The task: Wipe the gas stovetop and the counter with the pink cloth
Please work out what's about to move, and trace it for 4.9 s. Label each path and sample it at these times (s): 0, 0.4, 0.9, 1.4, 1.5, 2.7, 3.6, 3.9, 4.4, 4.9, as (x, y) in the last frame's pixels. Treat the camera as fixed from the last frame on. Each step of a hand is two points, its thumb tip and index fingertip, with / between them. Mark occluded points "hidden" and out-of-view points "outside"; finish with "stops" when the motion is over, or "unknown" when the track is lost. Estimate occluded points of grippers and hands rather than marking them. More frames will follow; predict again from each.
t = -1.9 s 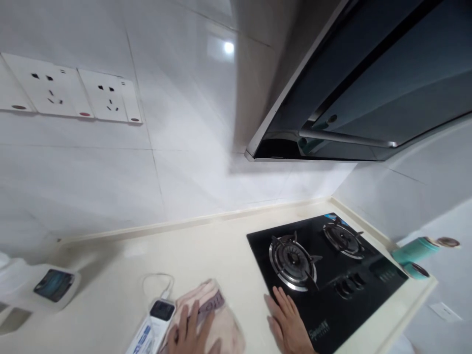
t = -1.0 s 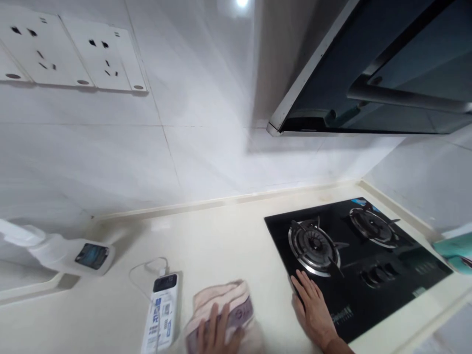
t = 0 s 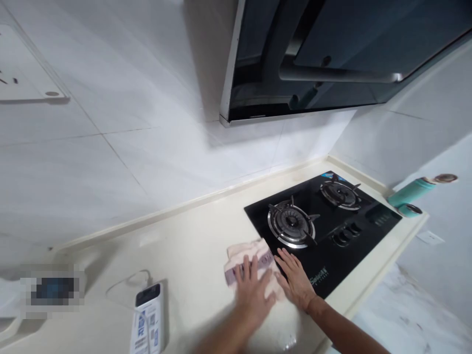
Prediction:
pink cloth with purple stripe: (252, 269) (254, 289) (238, 279) (200, 302) (203, 259) hidden (239, 228) (242, 240) (255, 279) (249, 276)
left hand: (276, 295)/(271, 270) (276, 318)/(272, 292) (253, 301)/(252, 280) (217, 321)/(215, 297) (227, 277)/(218, 261) unknown
right hand: (277, 272)/(272, 256) (278, 271)/(273, 257) (280, 268)/(273, 257) (278, 270)/(273, 257) (279, 269)/(273, 257) (279, 268)/(273, 257) (280, 268)/(273, 257) (281, 267)/(273, 256) (278, 267)/(273, 256) (248, 317)/(243, 288)

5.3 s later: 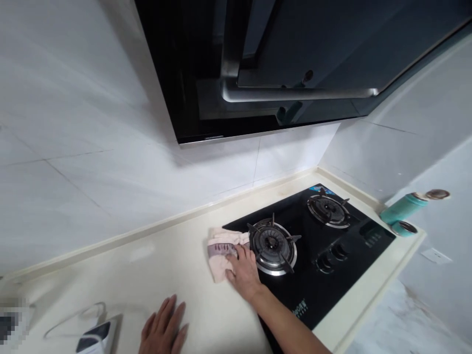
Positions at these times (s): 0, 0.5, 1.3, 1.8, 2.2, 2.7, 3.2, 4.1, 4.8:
pink cloth with purple stripe: (229, 253) (226, 248) (319, 282) (308, 282) (313, 263) (299, 293) (283, 307) (254, 311) (222, 239)
right hand: (226, 278)/(225, 261) (215, 263)/(222, 248) (315, 297)/(317, 292) (305, 300)/(303, 288) (303, 265)/(307, 260) (291, 306)/(289, 295) (275, 335)/(275, 320) (248, 352)/(246, 330) (214, 252)/(215, 242)

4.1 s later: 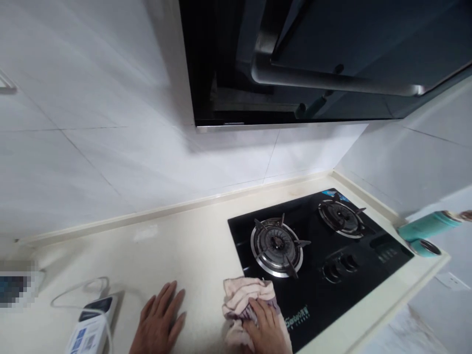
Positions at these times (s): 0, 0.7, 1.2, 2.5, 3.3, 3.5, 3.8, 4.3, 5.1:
pink cloth with purple stripe: (251, 307) (225, 232) (234, 269) (252, 277) (267, 308) (249, 299) (225, 250) (225, 261) (215, 233)
right hand: (241, 347)/(242, 325) (216, 243)/(218, 234) (222, 293)/(225, 277) (243, 296)/(241, 281) (265, 342)/(261, 323) (242, 329)/(241, 313) (214, 268)/(216, 252) (212, 284)/(213, 263) (204, 245)/(207, 228)

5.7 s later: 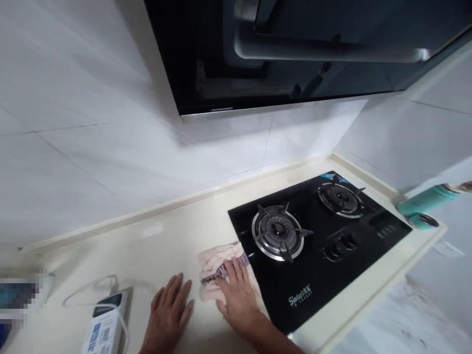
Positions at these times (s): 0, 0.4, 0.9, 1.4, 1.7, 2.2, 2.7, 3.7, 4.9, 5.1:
pink cloth with purple stripe: (227, 274) (260, 337) (304, 305) (226, 338) (238, 292) (209, 232) (196, 300) (184, 308) (172, 339) (180, 266)
left hand: (187, 302)/(189, 283) (188, 300)/(190, 283) (190, 299)/(192, 282) (190, 300)/(192, 283) (191, 303)/(192, 284) (191, 305)/(188, 284) (186, 311)/(187, 291) (198, 323)/(196, 297) outside/(188, 330) (200, 272)/(192, 253)
right hand: (214, 304)/(215, 279) outside (287, 321)/(284, 293) outside/(213, 348) (224, 316)/(228, 287) (197, 247)/(203, 228) (182, 339)/(179, 302) (261, 286)/(262, 268) stops

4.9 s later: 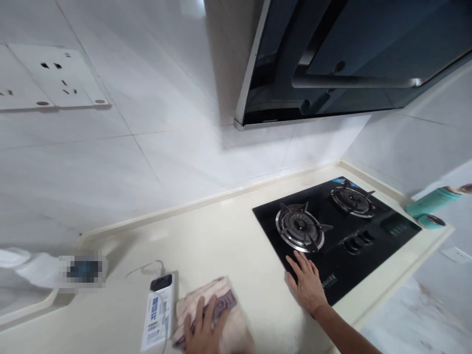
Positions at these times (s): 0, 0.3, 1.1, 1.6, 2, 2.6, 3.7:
pink cloth with purple stripe: (212, 317) (216, 253) (252, 314) (217, 248) (232, 282) (212, 297) hidden
left hand: (231, 339)/(227, 309) (234, 258)/(224, 242) outside/(272, 328) (232, 253)/(225, 242) (244, 297)/(243, 279) (223, 308)/(223, 289) unknown

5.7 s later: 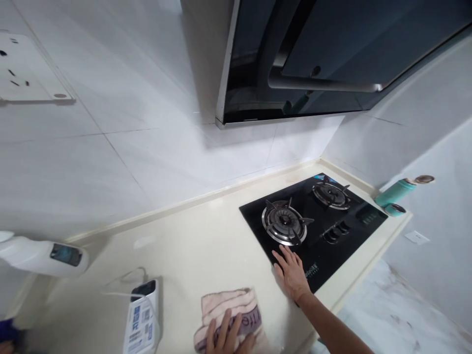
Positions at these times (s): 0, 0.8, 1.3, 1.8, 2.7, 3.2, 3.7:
pink cloth with purple stripe: (231, 321) (218, 281) (212, 261) (222, 223) (248, 297) (244, 262) (227, 218)

